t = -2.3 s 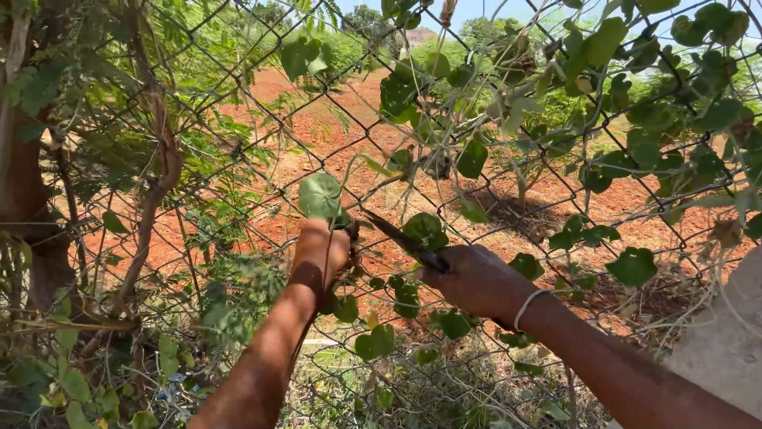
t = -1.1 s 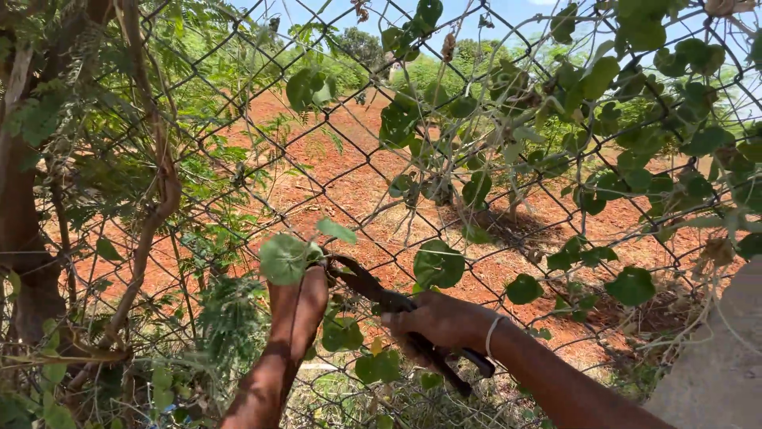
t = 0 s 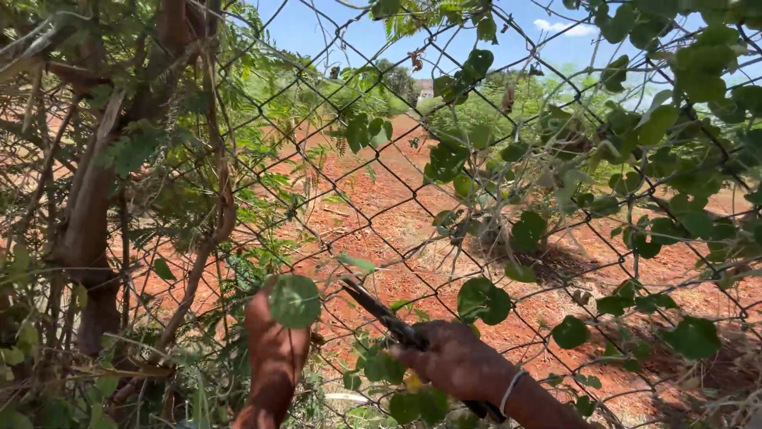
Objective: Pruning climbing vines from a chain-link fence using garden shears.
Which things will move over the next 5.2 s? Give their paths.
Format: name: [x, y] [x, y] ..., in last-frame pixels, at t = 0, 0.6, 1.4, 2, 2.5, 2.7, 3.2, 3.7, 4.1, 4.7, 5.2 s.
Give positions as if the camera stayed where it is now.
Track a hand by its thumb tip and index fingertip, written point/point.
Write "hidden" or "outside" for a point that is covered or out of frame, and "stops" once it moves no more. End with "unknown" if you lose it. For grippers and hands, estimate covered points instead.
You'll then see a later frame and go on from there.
black garden shears: [405, 332] [380, 331] [348, 290] [346, 280] [362, 294] [354, 298] [342, 304] [337, 299] [348, 306] [344, 298] [332, 304]
leafy vine cuttings: [296, 300] [271, 282] [284, 251] [300, 246] [315, 267] [309, 267] [251, 277] [227, 271] [276, 277] [273, 261] [260, 275]
left hand: [278, 281]/[295, 279] [267, 287]/[267, 263] [281, 284]/[296, 285] [282, 274]/[278, 261] [285, 280]/[308, 279] [263, 284]/[279, 273] [250, 292]/[255, 277] [261, 289]/[260, 271] [292, 287]/[277, 271] [288, 295]/[293, 267] [272, 297]/[278, 282]
right hand: [394, 347]/[405, 361] [370, 349]/[394, 369] [340, 305]/[364, 317] [340, 309]/[334, 298] [379, 315]/[351, 307] [366, 316]/[339, 308] [329, 313]/[360, 324] [321, 312]/[351, 325] [334, 320]/[367, 335] [330, 311]/[360, 325] [318, 313]/[348, 324]

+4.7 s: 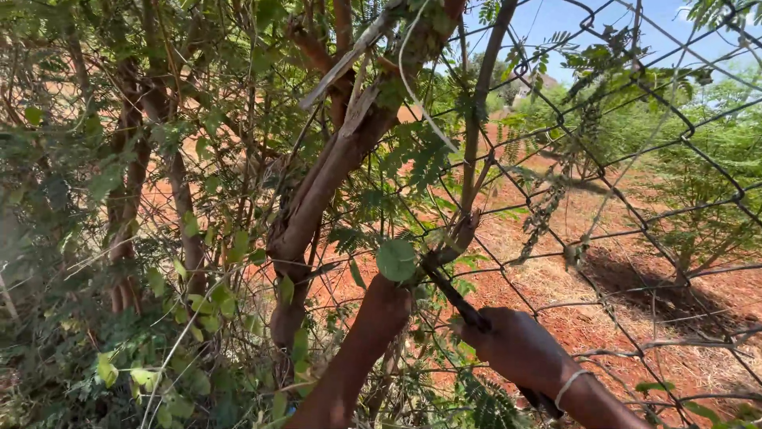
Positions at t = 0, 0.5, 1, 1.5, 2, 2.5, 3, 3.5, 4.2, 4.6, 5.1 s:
black garden shears: [472, 317] [461, 321] [442, 307] [418, 326] [419, 335] [422, 337] [431, 339] [424, 336] [420, 330] [436, 339] [417, 327]
leafy vine cuttings: [396, 261] [383, 273] [357, 269] [316, 306] [331, 295] [346, 290] [335, 302] [310, 294] [325, 314] [292, 323] [310, 340]
left hand: [407, 299]/[415, 270] [391, 298]/[398, 283] [372, 295]/[380, 276] [337, 309]/[332, 294] [340, 307]/[320, 283] [353, 297]/[353, 286] [368, 313]/[367, 296] [349, 295]/[351, 285] [349, 279]/[331, 245] [331, 287]/[327, 275] [334, 305]/[328, 309]
right hand: [457, 328]/[486, 350] [446, 327]/[474, 346] [429, 322]/[457, 341] [414, 342]/[441, 357] [411, 351]/[430, 361] [414, 353]/[448, 378] [423, 354]/[455, 380] [415, 355]/[441, 374] [407, 344]/[432, 358] [422, 350]/[436, 356] [403, 340]/[421, 343]

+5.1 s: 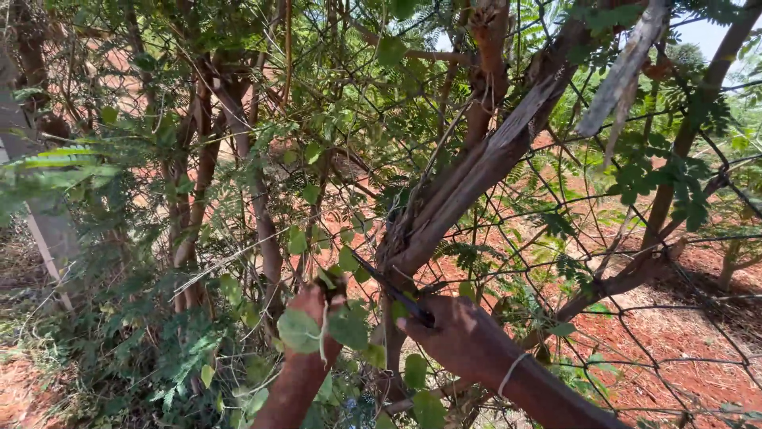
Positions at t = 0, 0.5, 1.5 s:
leafy vine cuttings: [319, 324] [298, 318] [322, 339]
left hand: [341, 291]/[337, 296] [311, 306]/[310, 291] [346, 299]/[330, 269]
right hand: [402, 322]/[422, 326] [403, 330]/[424, 335] [414, 327]/[438, 337]

